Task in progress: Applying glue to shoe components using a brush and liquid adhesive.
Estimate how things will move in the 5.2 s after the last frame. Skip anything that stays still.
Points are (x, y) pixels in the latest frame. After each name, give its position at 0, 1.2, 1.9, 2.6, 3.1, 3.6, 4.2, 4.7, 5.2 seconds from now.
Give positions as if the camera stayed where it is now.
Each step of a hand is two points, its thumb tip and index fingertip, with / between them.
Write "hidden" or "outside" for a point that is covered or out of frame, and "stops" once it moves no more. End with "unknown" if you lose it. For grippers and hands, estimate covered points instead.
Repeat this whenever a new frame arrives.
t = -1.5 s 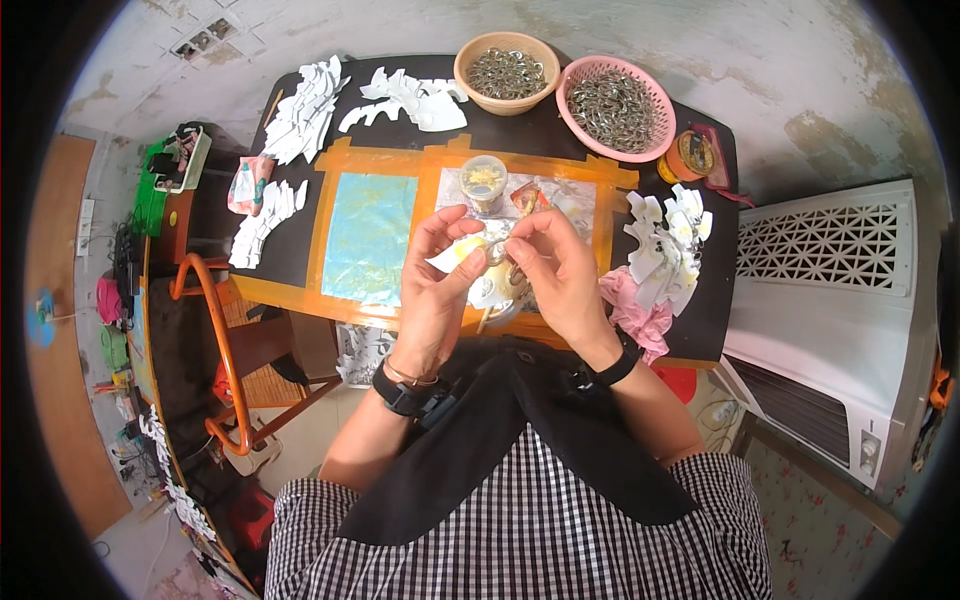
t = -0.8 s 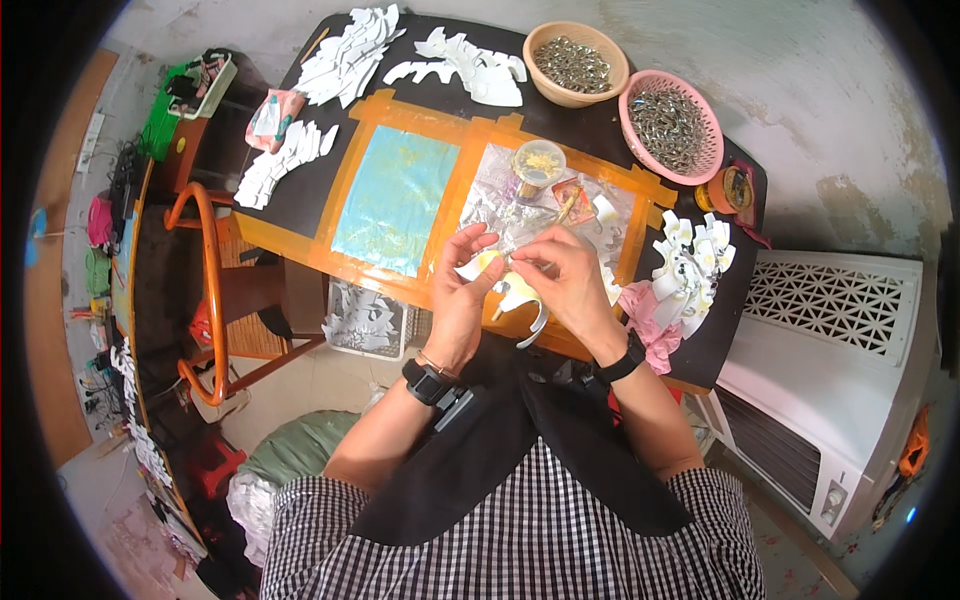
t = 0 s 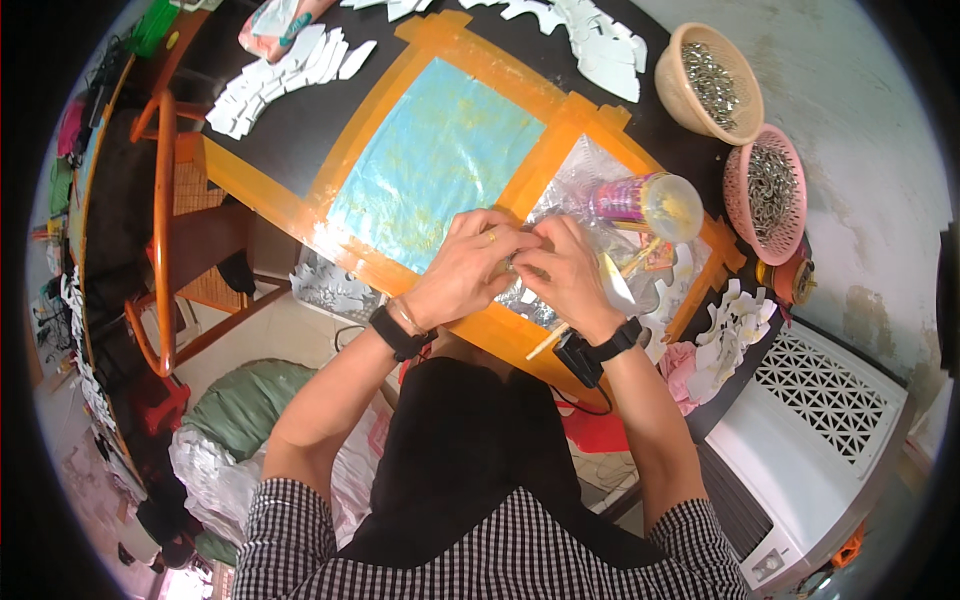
white glued shoe component: (519, 268) (523, 289) stops
left hand: (509, 278)/(530, 237) (496, 285)/(510, 275) stops
right hand: (525, 269)/(525, 263) (537, 277)/(529, 266) (535, 291)/(532, 284) (539, 294)/(538, 293) (539, 305)/(540, 300) (540, 294)/(527, 274) (538, 282)/(529, 270) (544, 286)/(534, 276) (546, 288)/(536, 280)

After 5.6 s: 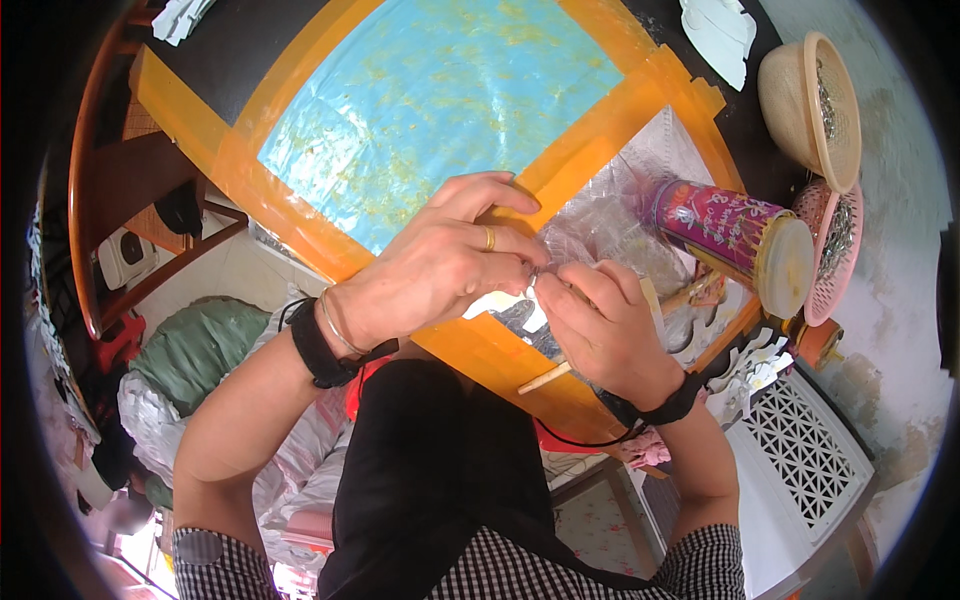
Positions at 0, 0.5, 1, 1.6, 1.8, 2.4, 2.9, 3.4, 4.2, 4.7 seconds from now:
white glued shoe component: (526, 300) (523, 295) (512, 290) (516, 290) (510, 292) (568, 288) stops
left hand: (506, 294)/(512, 282) (496, 304)/(527, 275) (500, 277)/(522, 268) (480, 282)/(513, 273) (461, 279)/(502, 270) (478, 272)/(476, 251) (490, 284)/(480, 276) (484, 285)/(475, 282) (479, 283)/(479, 276) (469, 274)/(474, 265)
right hand: (558, 314)/(551, 297) (553, 321)/(549, 293) (552, 315)/(549, 284) (547, 328)/(544, 296) (548, 331)/(541, 300) (543, 339)/(528, 300) (543, 342)/(533, 302) (543, 341)/(528, 298) (540, 343)/(530, 305) (543, 344)/(535, 299)

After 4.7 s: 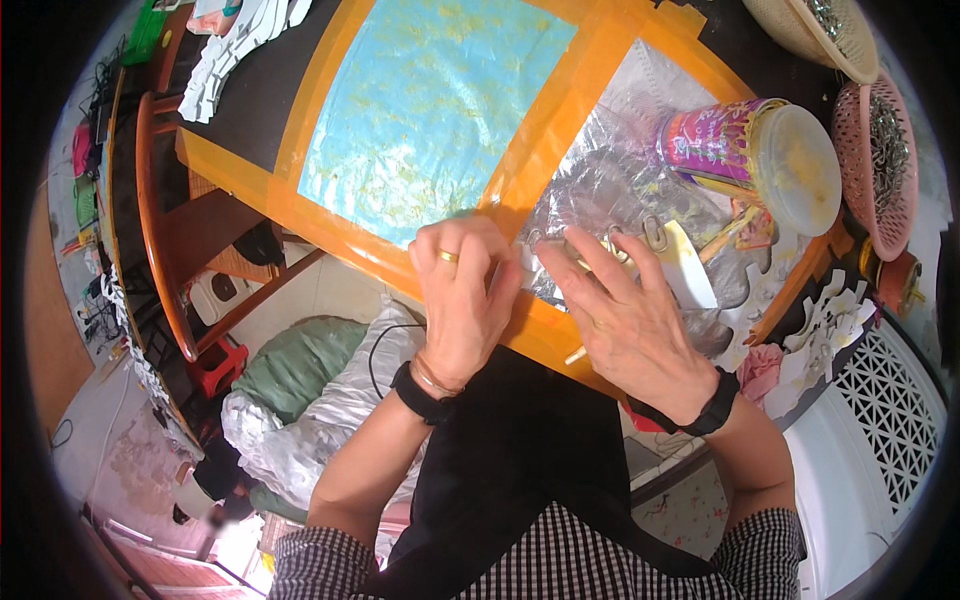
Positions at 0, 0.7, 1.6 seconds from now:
white glued shoe component: (605, 250) (572, 252) (581, 254)
left hand: (500, 254)/(495, 243) (511, 271)/(524, 243) (519, 297)/(547, 252)
right hand: (582, 312)/(565, 267) (594, 295)/(578, 253) (603, 296)/(577, 255)

